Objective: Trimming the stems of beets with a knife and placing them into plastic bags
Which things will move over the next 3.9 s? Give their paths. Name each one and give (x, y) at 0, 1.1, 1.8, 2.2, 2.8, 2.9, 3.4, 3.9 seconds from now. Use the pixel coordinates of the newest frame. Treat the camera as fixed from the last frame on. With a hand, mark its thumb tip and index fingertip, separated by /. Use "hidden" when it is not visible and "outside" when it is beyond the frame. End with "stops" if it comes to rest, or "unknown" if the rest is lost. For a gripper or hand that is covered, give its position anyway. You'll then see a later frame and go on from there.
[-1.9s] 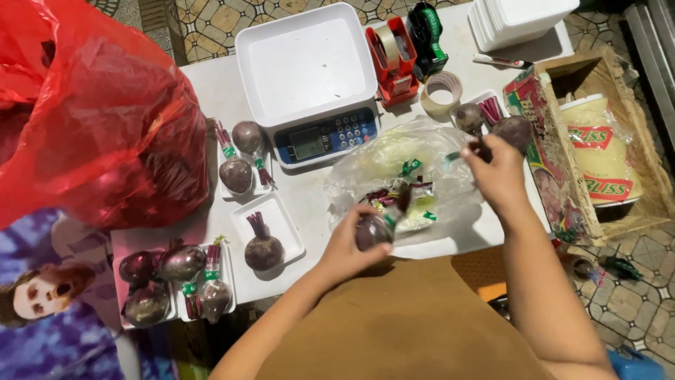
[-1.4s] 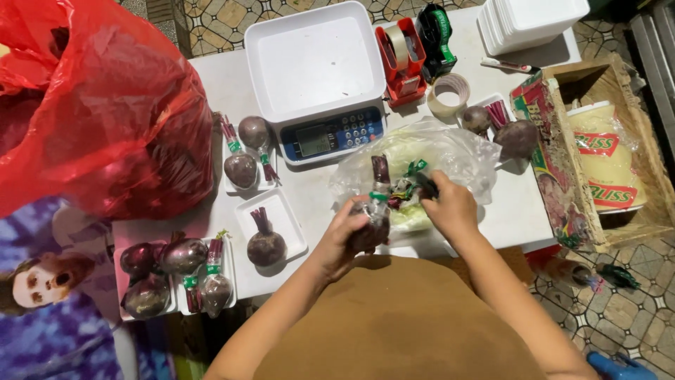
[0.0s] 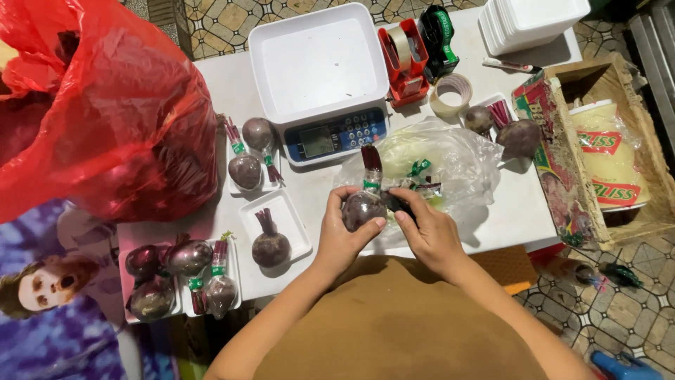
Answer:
beet with long stems: (364, 209) (367, 216) (369, 213) (374, 210) (365, 220) (372, 217) (376, 218) (379, 219)
black utility knife: (399, 204) (418, 187) (407, 209) (415, 206) (453, 181) (437, 195) (417, 197) (431, 192)
clear plastic wrap with green tape: (368, 197) (372, 204) (372, 200) (378, 198) (372, 203) (378, 202) (383, 203) (388, 203)
left hand: (385, 223)/(358, 191) (389, 230)/(361, 202) (390, 228)/(360, 199) (393, 224)/(365, 198) (363, 219)/(368, 202) (374, 227)/(370, 201) (391, 237)/(370, 200) (371, 216)/(386, 196)
right hand: (401, 211)/(390, 189) (417, 194)/(413, 172) (402, 212)/(394, 194) (405, 207)/(401, 186) (433, 185)/(446, 161) (409, 198)/(417, 183) (400, 196)/(401, 191) (422, 188)/(420, 191)

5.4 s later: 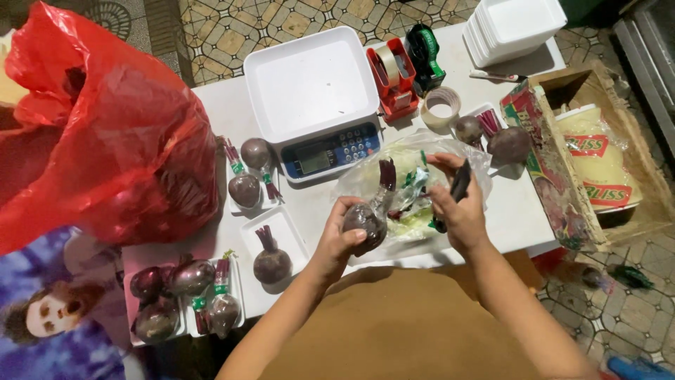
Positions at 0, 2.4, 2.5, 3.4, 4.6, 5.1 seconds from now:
beet with long stems: (366, 223) hidden hidden (383, 219) (381, 219) (362, 193)
black utility knife: (456, 190) (416, 207) (411, 255) (451, 212) (422, 190) (442, 203)
clear plastic wrap with green tape: (376, 208) (375, 207) (371, 219) (393, 210) (386, 207) (384, 183)
right hand: (426, 189)/(437, 158) (395, 199)/(413, 217) (393, 209)/(409, 217) (439, 186)/(436, 189) (404, 190)/(399, 186) (419, 192)/(417, 186)

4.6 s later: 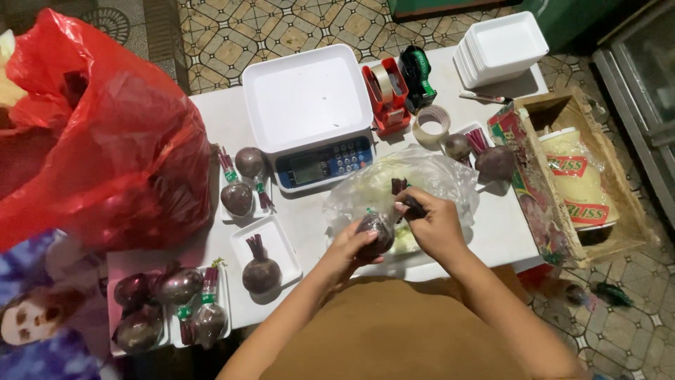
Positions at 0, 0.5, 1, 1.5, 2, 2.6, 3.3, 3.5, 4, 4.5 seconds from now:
beet with long stems: (374, 233) (356, 208) (359, 214) (339, 202) (325, 190) (333, 194) (338, 209) (340, 201) (350, 199) (377, 208)
black utility knife: (416, 207) (434, 220) (396, 213) (422, 220) (422, 239) (442, 218) (403, 208) (382, 233) (415, 203) (405, 223)
clear plastic wrap with green tape: (380, 222) (379, 198) (368, 203) (356, 189) (353, 198) (347, 198) (347, 214) (339, 217) (343, 215) (368, 215)
left hand: (377, 231)/(378, 217) (375, 219)/(347, 186) (380, 230)/(351, 195) (341, 197)/(328, 191) (314, 179)/(322, 185) (332, 199)/(331, 183) (329, 217)/(327, 188) (324, 204)/(327, 186) (342, 208)/(338, 186) (359, 213)/(357, 194)
right hand: (397, 206)/(393, 202) (412, 208)/(410, 202) (394, 211)/(381, 196) (405, 211)/(406, 208) (404, 238)/(403, 236) (418, 210)/(417, 195) (374, 221)/(374, 215) (356, 242)/(358, 238) (390, 204)/(387, 193) (372, 220)/(380, 193)

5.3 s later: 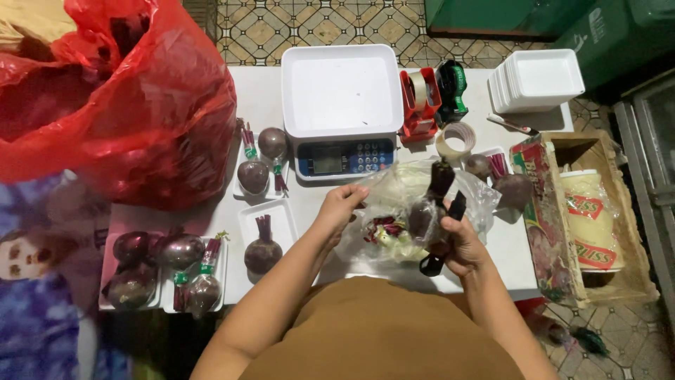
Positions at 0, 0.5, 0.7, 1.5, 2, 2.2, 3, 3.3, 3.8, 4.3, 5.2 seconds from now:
beet with long stems: (426, 216) (425, 210) (424, 212) (429, 210) (449, 206) (419, 212) (355, 210) (367, 215) (376, 225) (381, 231) (385, 229)
black utility knife: (445, 232) (446, 233) (443, 233) (440, 238) (463, 235) (441, 235) (468, 233) (450, 207) (428, 223) (422, 235) (418, 233)
clear plastic wrap with green tape: (418, 214) (407, 212) (405, 215) (397, 214) (372, 211) hidden hidden hidden hidden hidden hidden
left hand: (367, 190)/(367, 194) (406, 222)/(394, 212) (407, 225)/(399, 222) (392, 221)/(384, 221) (381, 219)/(364, 196) (417, 240)/(392, 193) (356, 206)/(360, 199) (380, 222)/(370, 205) (383, 232)/(381, 214) (386, 242)/(389, 222) (397, 254)/(381, 210)
right hand: (437, 218)/(431, 200) (429, 208)/(437, 202) (422, 212)/(433, 203) (439, 207)/(439, 216) (464, 202)/(462, 210) (426, 211)/(435, 206) (452, 229)/(455, 215) (445, 207)/(442, 185) (423, 226)/(413, 206) (412, 235)/(404, 210) (411, 234)/(410, 215)

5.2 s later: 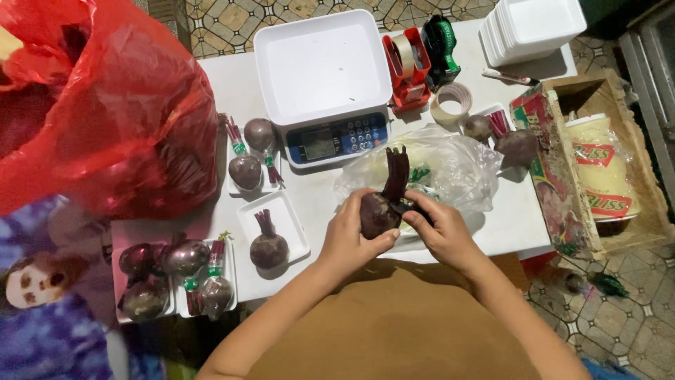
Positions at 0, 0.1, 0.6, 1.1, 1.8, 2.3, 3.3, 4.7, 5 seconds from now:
black utility knife: (416, 211) (417, 212) (427, 212) (438, 215) (433, 221) (433, 211) (425, 221) (434, 221) (447, 230)
left hand: (395, 237)/(373, 193) (396, 236)/(372, 193) (397, 232)/(370, 201) (386, 219)/(379, 212) (384, 208)/(384, 208) (384, 212)/(382, 209) (391, 235)/(383, 199) (408, 246)/(382, 207) (395, 239)/(377, 211)
right hand: (408, 213)/(405, 193) (407, 212)/(403, 194) (404, 211)/(406, 192) (432, 218)/(431, 208) (428, 227)/(422, 199) (430, 238)/(426, 196) (424, 223)/(413, 203) (426, 225)/(426, 207) (446, 211)/(440, 209)

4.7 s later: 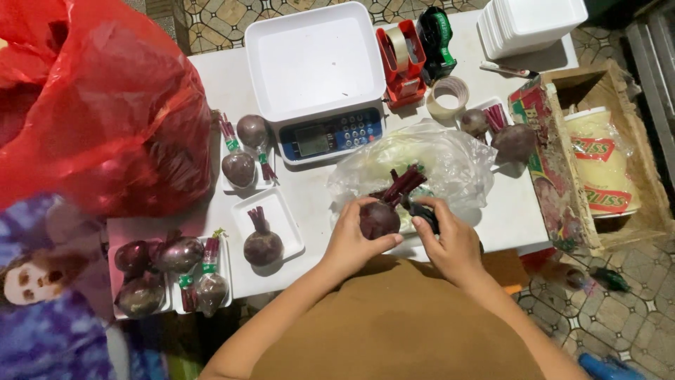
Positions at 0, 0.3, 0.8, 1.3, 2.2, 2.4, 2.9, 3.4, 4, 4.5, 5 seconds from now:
beet with long stems: (380, 217) (374, 218) (377, 216) (381, 220) (374, 214) (373, 214) (375, 215) (359, 212) (347, 217) (342, 224) (346, 226)
black utility knife: (426, 216) (441, 225) (418, 220) (418, 222) (413, 220) (410, 219) (412, 219) (440, 215) (439, 209) (415, 203) (402, 218)
left hand: (399, 242)/(374, 202) (387, 234)/(370, 206) (393, 241)/(375, 197) (392, 241)/(380, 201) (388, 239)/(367, 198) (386, 238)/(365, 198) (391, 240)/(366, 200) (375, 226)/(363, 204) (346, 212)/(348, 208) (357, 241)/(334, 213) (356, 246)/(341, 210)
right hand: (418, 220)/(418, 202) (440, 206)/(435, 204) (411, 217)/(401, 201) (412, 223)/(402, 208) (407, 221)/(400, 211) (405, 219)/(397, 211) (404, 219)/(403, 208) (431, 221)/(437, 200) (430, 231)/(427, 203) (427, 225)/(428, 222) (416, 242)/(417, 233)

